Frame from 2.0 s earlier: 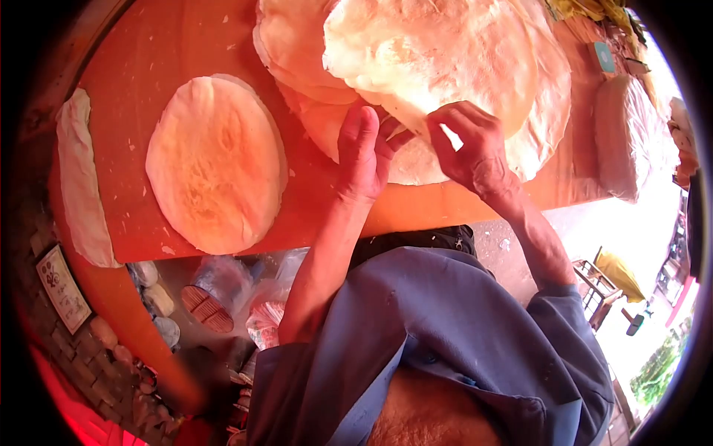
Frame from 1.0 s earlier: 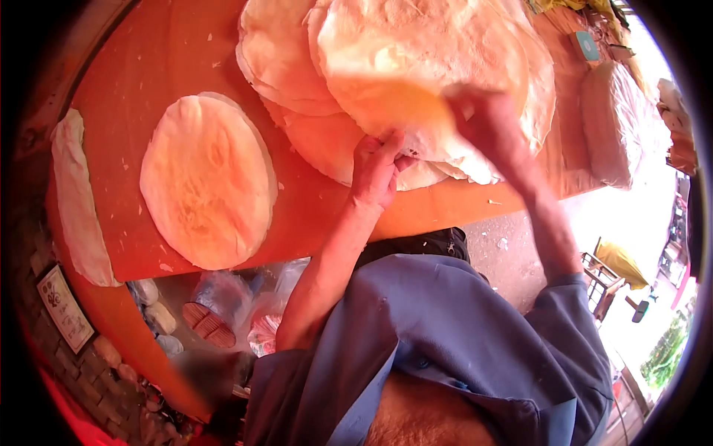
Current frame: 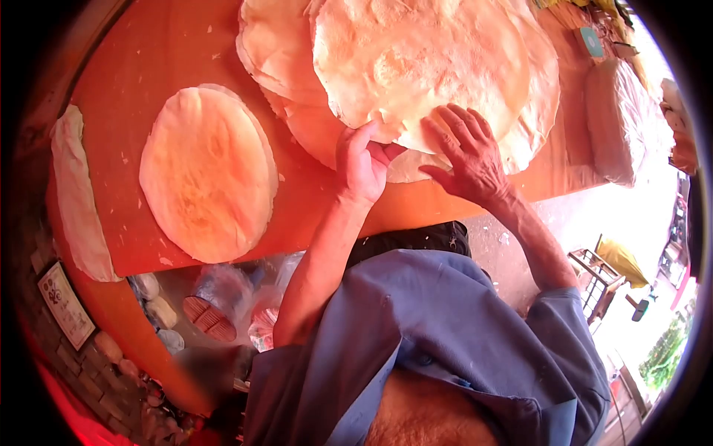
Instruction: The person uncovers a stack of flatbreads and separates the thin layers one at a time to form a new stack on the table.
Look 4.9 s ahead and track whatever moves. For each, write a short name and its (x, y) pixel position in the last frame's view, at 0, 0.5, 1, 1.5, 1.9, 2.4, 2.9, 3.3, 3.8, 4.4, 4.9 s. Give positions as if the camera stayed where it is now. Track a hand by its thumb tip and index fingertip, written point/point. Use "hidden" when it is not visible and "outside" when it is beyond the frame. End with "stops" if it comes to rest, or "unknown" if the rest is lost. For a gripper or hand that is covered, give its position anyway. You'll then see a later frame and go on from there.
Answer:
bunch of thin round flatbreads: (421, 61) (433, 24) (421, 49) (421, 51) (420, 54) (454, 38) (436, 48) (422, 41) (550, 52) (461, 50) (534, 56)
left hand: (370, 117)/(386, 111) (365, 116)/(371, 114) (391, 120)/(389, 114) (387, 116)/(385, 110) (385, 110)/(387, 100) (377, 108)/(375, 93) (393, 111)/(402, 102) (359, 123)/(343, 113) (406, 114)/(397, 95) (351, 147)/(342, 142) (370, 140)/(366, 144)
right hand: (443, 146)/(435, 123) (477, 65)/(455, 57) (454, 101)/(439, 87) (441, 115)/(433, 95) (422, 117)/(428, 84) (444, 95)/(447, 89) (456, 102)/(464, 96) (489, 60)/(500, 64) (587, 11)/(609, 12) (497, 62)/(494, 56) (568, 18)/outside

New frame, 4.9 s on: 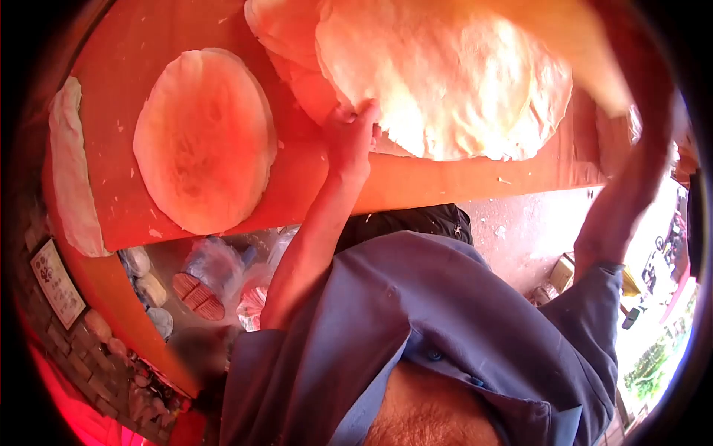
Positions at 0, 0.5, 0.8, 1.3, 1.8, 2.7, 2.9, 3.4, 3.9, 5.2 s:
bunch of thin round flatbreads: (557, 33) (421, 51) (417, 51) (416, 67) (430, 63) (592, 85) (428, 48) (414, 77) (413, 72) (408, 108)
left hand: (378, 108)/(374, 112) (326, 110)/(353, 100) (341, 106)/(357, 99) (356, 104)/(361, 95) (408, 124)/(403, 109) (358, 145)/(362, 151) (355, 144)/(361, 138) (349, 151)/(362, 142) (322, 129)/(360, 119) (333, 116)/(366, 109)
right hand: (590, 3)/outside (448, 123)/(436, 110) (432, 119)/(430, 104) (392, 145)/(403, 102) (423, 139)/(423, 101) unknown

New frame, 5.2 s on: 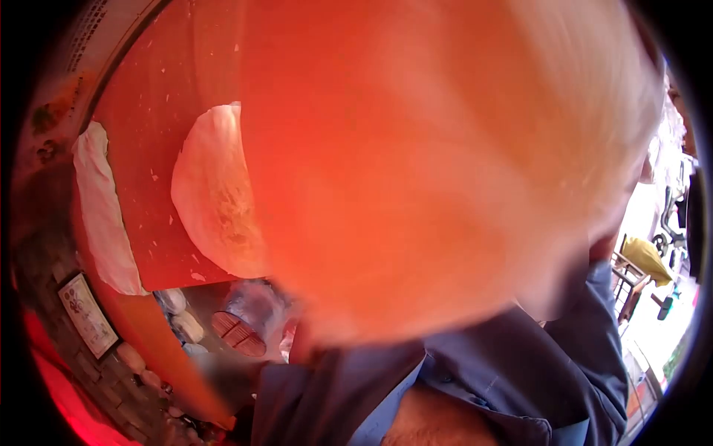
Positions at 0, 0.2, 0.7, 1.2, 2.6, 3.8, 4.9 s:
bunch of thin round flatbreads: (435, 156) (375, 101) (401, 102) (303, 149) (253, 176) stops
bunch of thin round flatbreads: hidden hidden hidden hidden (367, 50) (475, 99) (482, 84)
left hand: (369, 170)/(396, 159) (295, 163)/(323, 133) (333, 138)/(320, 127) (204, 200)/(205, 184) (188, 278)/(183, 275) (354, 148)/(386, 121) (409, 141)/(419, 129)
right hand: outside (499, 78)/(483, 76) (497, 93)/(483, 94) (412, 30)/(409, 19) (462, 66)/(466, 65) (542, 124)/(530, 129) (437, 173)/(448, 153)

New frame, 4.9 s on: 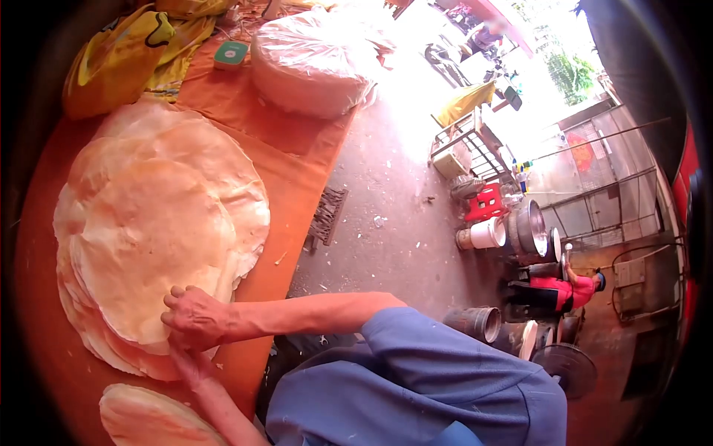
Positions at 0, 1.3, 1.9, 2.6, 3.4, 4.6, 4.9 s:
bunch of thin round flatbreads: (158, 245) (172, 260) (172, 256) (173, 244) (177, 251) (53, 215) (139, 232)
left hand: (171, 332)/(171, 314) (146, 353)/(156, 317) (151, 352)/(159, 321) (168, 340)/(175, 325) (168, 348)/(171, 328) (174, 352)/(170, 344) (174, 358)/(170, 350)
right hand: (193, 339)/(182, 323) (202, 352)/(188, 327) (189, 338)/(190, 326) (177, 292)/(178, 289) (200, 334)/(200, 328) (121, 195)/(126, 190) (155, 201)/(157, 194)

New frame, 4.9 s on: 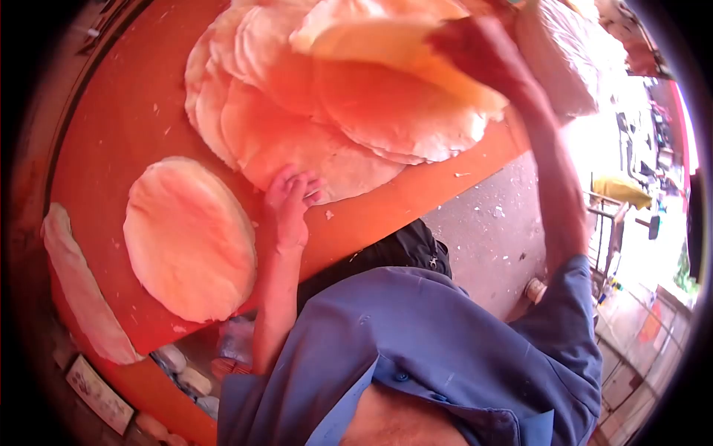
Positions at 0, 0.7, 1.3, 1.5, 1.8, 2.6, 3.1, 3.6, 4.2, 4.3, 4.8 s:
bunch of thin round flatbreads: (390, 45) (474, 35) (408, 68) (402, 73) (402, 77) (454, 77) (444, 47) (356, 112) (352, 120) (344, 107) (344, 101)
left hand: (297, 175)/(296, 166) (369, 142)/(368, 144) (373, 135)/(370, 123) (376, 128)/(375, 116) (382, 123)/(380, 110) (339, 156)/(328, 140) (299, 175)/(306, 159) (296, 184)/(313, 156) (323, 183)/(321, 163) (322, 185)/(323, 165) (292, 194)/(312, 179)
right hand: (440, 38)/(440, 35) outside (435, 121)/(425, 111) (422, 131)/(415, 114) (411, 130)/(411, 108) (488, 37)/(497, 42) (470, 89)/(471, 87) (388, 176)/(386, 170) (356, 195)/(353, 166) (375, 171)/(377, 159) (388, 164)/(384, 158)

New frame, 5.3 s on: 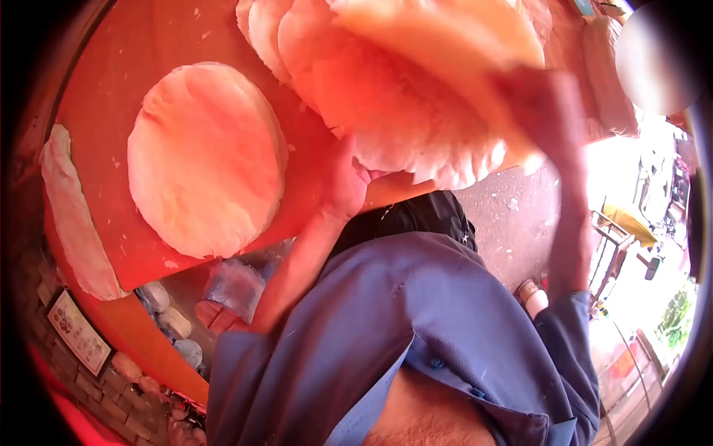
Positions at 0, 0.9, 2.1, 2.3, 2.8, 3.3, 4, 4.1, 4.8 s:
bunch of thin round flatbreads: (446, 45) (418, 76) (385, 72) (386, 71) (385, 72) (198, 165) (201, 180) (200, 176) (201, 164)
left hand: (349, 127)/(377, 115) (324, 130)/(361, 117) (292, 104)/(294, 93) (294, 105)/(295, 99) (298, 108)/(287, 95) (137, 241)/(136, 223) (152, 249)/(159, 225) stops
right hand: (505, 88)/(502, 82) (398, 157)/(401, 149) (483, 34)/(472, 33) (474, 39)/(468, 32) (481, 28)/(476, 22) (259, 56)/(236, 51) (235, 120)/(257, 91) (242, 109)/(258, 91) (254, 86)/(269, 79)

